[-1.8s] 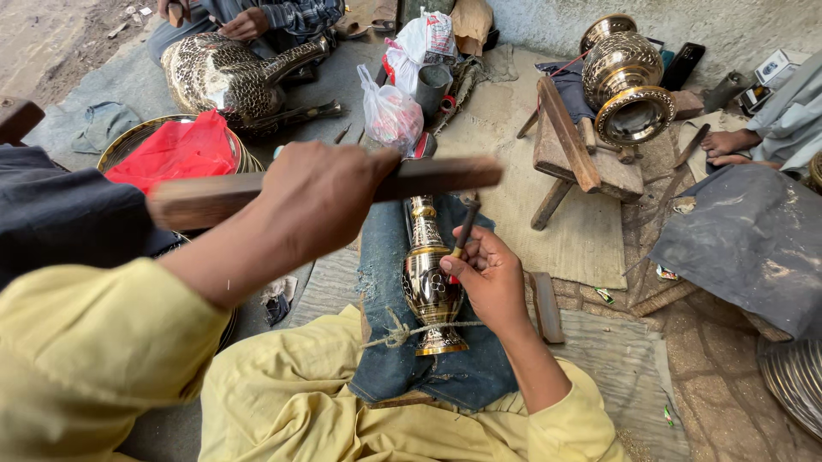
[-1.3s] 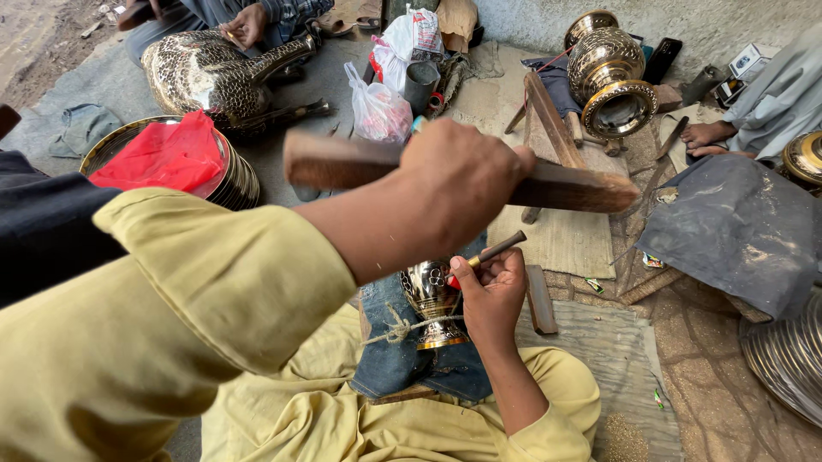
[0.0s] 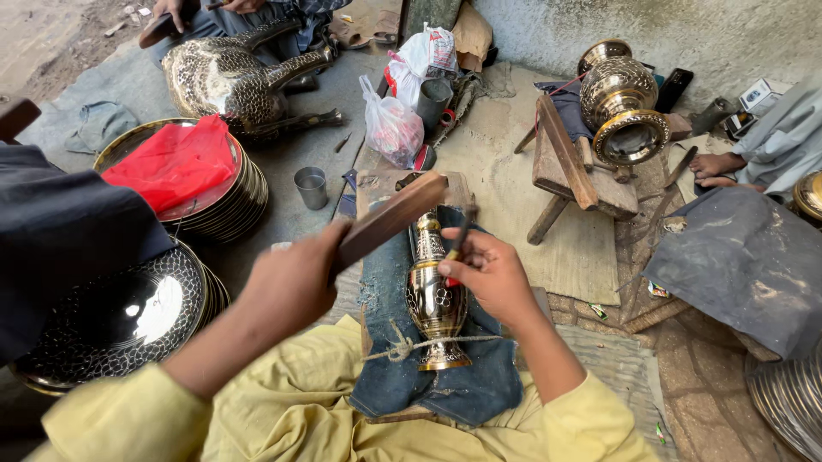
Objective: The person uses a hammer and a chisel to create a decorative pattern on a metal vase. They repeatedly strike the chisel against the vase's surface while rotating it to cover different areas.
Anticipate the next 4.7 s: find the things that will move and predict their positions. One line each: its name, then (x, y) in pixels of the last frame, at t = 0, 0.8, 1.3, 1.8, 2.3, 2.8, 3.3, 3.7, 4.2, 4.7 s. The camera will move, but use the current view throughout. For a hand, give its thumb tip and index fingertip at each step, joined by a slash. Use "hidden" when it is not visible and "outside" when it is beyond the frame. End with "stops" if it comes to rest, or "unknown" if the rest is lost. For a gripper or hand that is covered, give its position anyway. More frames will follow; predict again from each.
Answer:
wooden striking stick (hammer): (353, 244) (311, 227) (344, 188) (309, 276) (319, 316) (289, 246) (307, 221) (357, 166) (433, 174) (326, 302)
small metal chisel: (461, 240) (420, 233) (440, 230) (410, 247) (425, 236) (414, 244) (443, 237) (472, 245) (488, 256) (451, 237)
left hand: (324, 274)/(346, 233) (298, 262)/(306, 205) (322, 208)/(353, 178) (308, 306)/(308, 241) (308, 350)/(315, 289) (304, 287)/(296, 240) (319, 229)/(354, 185) (404, 184)/(415, 182) (468, 185)/(466, 183) (317, 319)/(340, 270)
right hand: (441, 268)/(442, 235) (424, 267)/(417, 240) (429, 261)/(433, 239) (422, 282)/(411, 256) (430, 272)/(416, 241) (428, 279)/(410, 255) (434, 268)/(435, 242) (447, 261)/(462, 244) (455, 266)/(475, 261) (443, 270)/(439, 234)

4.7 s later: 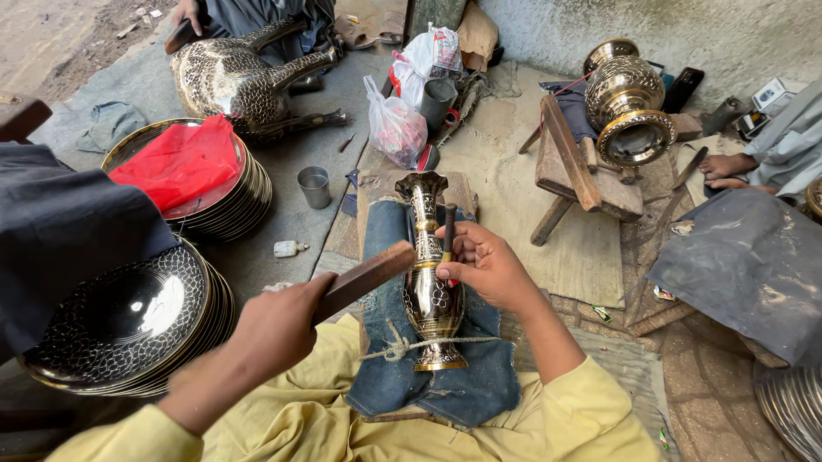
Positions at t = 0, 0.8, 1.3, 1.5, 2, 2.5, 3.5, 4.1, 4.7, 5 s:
wooden striking stick (hammer): (321, 303) (317, 208) (404, 161) (431, 158) (455, 175) (360, 193) (324, 283) (394, 298) (314, 279) (302, 248)
small metal chisel: (448, 237) (453, 237) (484, 246) (491, 252) (486, 253) (461, 238) (488, 218) (486, 225) (459, 246) (454, 245)
slender engraved brass vase: (430, 278) (430, 278) (430, 278) (430, 278) (430, 278) (430, 278) (430, 278) (444, 273) (452, 279) (452, 279)
left hand: (312, 320)/(336, 270) (335, 213)/(371, 174) (439, 182)/(448, 175) (480, 196)/(481, 188) (490, 188)/(503, 165) (361, 203)/(397, 170) (339, 310)/(324, 271) (417, 305)/(404, 269) (311, 290)/(345, 237) (314, 253)/(354, 206)
right hand: (440, 271)/(436, 234) (440, 267)/(445, 241) (457, 261)/(474, 247) (460, 264)/(482, 257) (456, 265)/(478, 255) (442, 266)/(454, 244) (468, 239)/(470, 219) (465, 234)/(478, 218) (446, 276)/(449, 243) (443, 276)/(444, 247)

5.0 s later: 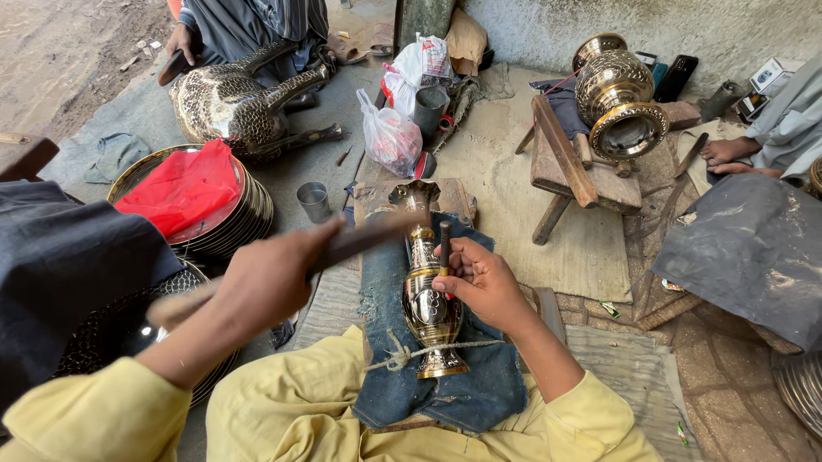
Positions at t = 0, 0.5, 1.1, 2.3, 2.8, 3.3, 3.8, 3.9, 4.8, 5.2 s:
wooden striking stick (hammer): (293, 266) (413, 207) (350, 215) (307, 283) (327, 304) (334, 198) (439, 208) (410, 185) (388, 195) (312, 248)
small metal chisel: (444, 253) (482, 269) (484, 269) (417, 271) (466, 261) (467, 264) (491, 282) (492, 286) (482, 276) (450, 269)
left hand: (305, 270)/(341, 221) (445, 209)/(454, 201) (408, 230)/(413, 220) (321, 318)/(306, 260) (314, 327)/(325, 272) (387, 205)/(411, 190) (469, 232)/(473, 228) (475, 236)/(473, 234) (450, 221)/(460, 205) (336, 249)/(373, 199)
right hand: (436, 284)/(435, 256) (452, 281)/(474, 274) (452, 278)/(474, 276) (426, 293)/(417, 272) (445, 286)/(450, 257) (444, 286)/(455, 261) (460, 287)/(484, 284) (462, 289)/(484, 285) (453, 286)/(473, 282) (436, 291)/(441, 272)

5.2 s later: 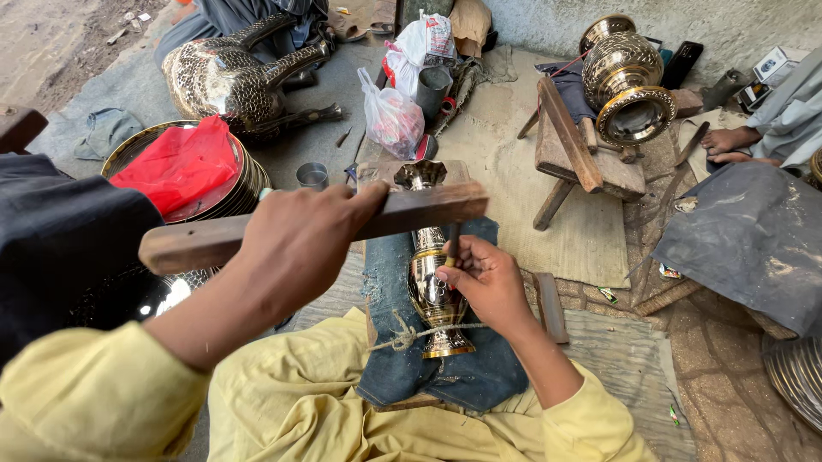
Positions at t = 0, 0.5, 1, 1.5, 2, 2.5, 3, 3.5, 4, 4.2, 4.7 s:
wooden striking stick (hammer): (315, 225) (322, 309) (315, 280) (430, 195) (397, 195) (433, 210) (331, 200) (331, 251) (305, 339) (322, 363) (310, 360)
small metal chisel: (452, 250) (412, 274) (482, 263) (492, 271) (492, 282) (498, 279) (468, 255) (436, 260) (430, 277) (505, 246) (498, 257)
slender engraved brass vase: (434, 266) (434, 266) (434, 266) (434, 266) (434, 266) (434, 266) (434, 266) (434, 266) (434, 266) (434, 266) (464, 299)
left hand: (339, 226)/(377, 176) (323, 334)/(304, 285) (314, 280)/(351, 240) (463, 217)/(469, 204) (465, 232)/(472, 206) (491, 232)/(521, 192) (390, 209)/(410, 179) (320, 295)/(327, 230) (306, 367)/(294, 317) (319, 384)/(311, 343) (444, 349)/(456, 318)
right hand: (438, 272)/(443, 252) (429, 293)/(411, 270) (455, 279)/(470, 259) (460, 280)/(481, 269) (461, 281)/(481, 282) (461, 280)/(482, 279) (443, 271)/(458, 259) (432, 283)/(429, 265) (430, 290)/(426, 275) (472, 257)/(483, 243) (472, 264)/(488, 244)

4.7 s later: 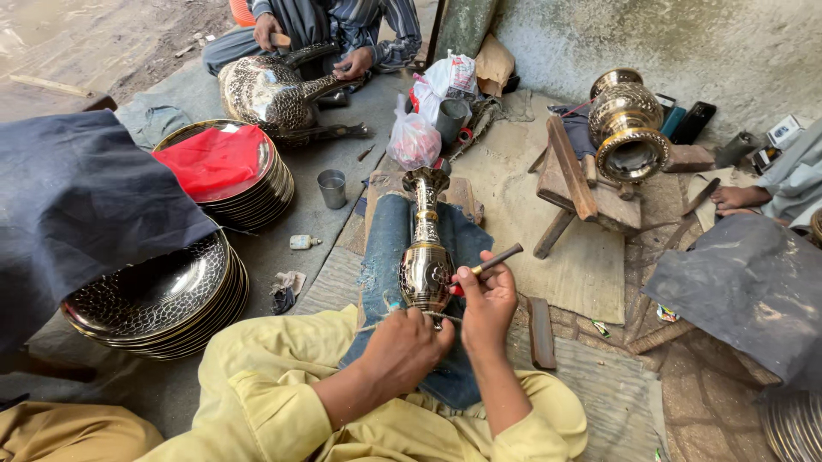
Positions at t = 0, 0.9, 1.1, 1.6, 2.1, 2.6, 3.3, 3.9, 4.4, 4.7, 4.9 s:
wooden striking stick (hammer): (299, 343) (275, 329) (303, 324) (316, 293) (345, 192) (421, 176) (343, 254) (333, 293) (312, 319) (308, 313) (302, 284)
small metal chisel: (488, 266) (428, 262) (422, 270) (441, 266) (484, 262) (481, 265) (444, 260) (438, 256) (433, 253) (420, 257) (423, 265)
left hand: (426, 347)/(441, 319) (282, 372)/(254, 313) (288, 339)/(296, 287) (312, 308)/(333, 239) (388, 221)/(375, 229) (463, 204)/(465, 203) (333, 272)/(352, 211) (324, 302)/(335, 258) (316, 328)/(324, 280) (301, 319)/(315, 273) (304, 304)/(296, 255)
right hand: (462, 269)/(480, 254) (433, 280)/(421, 267) (433, 283)/(431, 276) (434, 281)/(436, 270) (454, 267)/(475, 261) (453, 271)/(470, 263) (435, 281)/(437, 266) (438, 293)/(432, 285) (430, 279)/(421, 256) (428, 278)/(414, 261) (431, 276)/(416, 263)

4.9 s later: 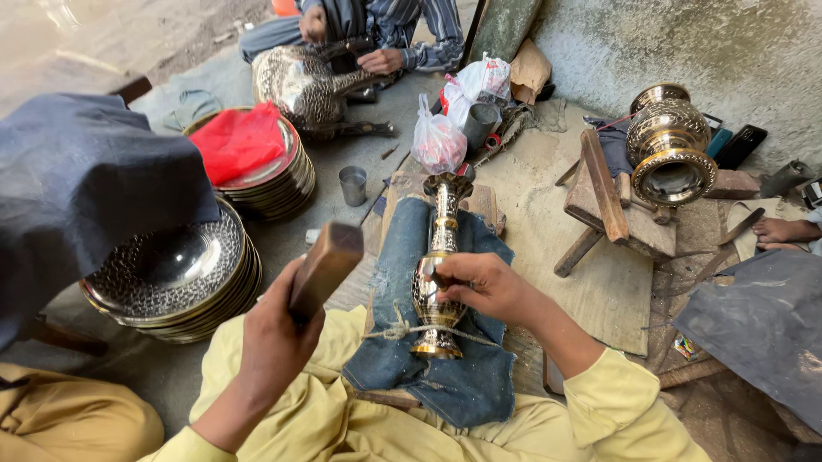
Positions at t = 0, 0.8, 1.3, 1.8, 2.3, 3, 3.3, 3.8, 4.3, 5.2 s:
wooden striking stick (hammer): (315, 285) (354, 224) (488, 193) (422, 184) (381, 215) (329, 313) (315, 317) (319, 264) (377, 209) (428, 191)
small metal chisel: (439, 278) (497, 278) (501, 287) (489, 281) (473, 276) (444, 266) (429, 270) (438, 271) (474, 268) (489, 278)
left hand: (315, 306)/(312, 255) (380, 228)/(390, 216) (500, 221)/(498, 223) (399, 205)/(432, 163) (373, 222)/(416, 183) (327, 324)/(346, 278) (315, 322)/(337, 273) (318, 277)/(337, 224) (358, 216)/(396, 191) (430, 199)/(450, 189)
right hand: (447, 290)/(432, 275) (467, 284)/(487, 276) (467, 288)/(491, 287) (458, 292)/(475, 281) (450, 293)/(461, 279) (440, 292)/(434, 260) (437, 294)/(424, 267) (437, 293)/(438, 267) (453, 286)/(467, 265) (456, 285)/(479, 282)

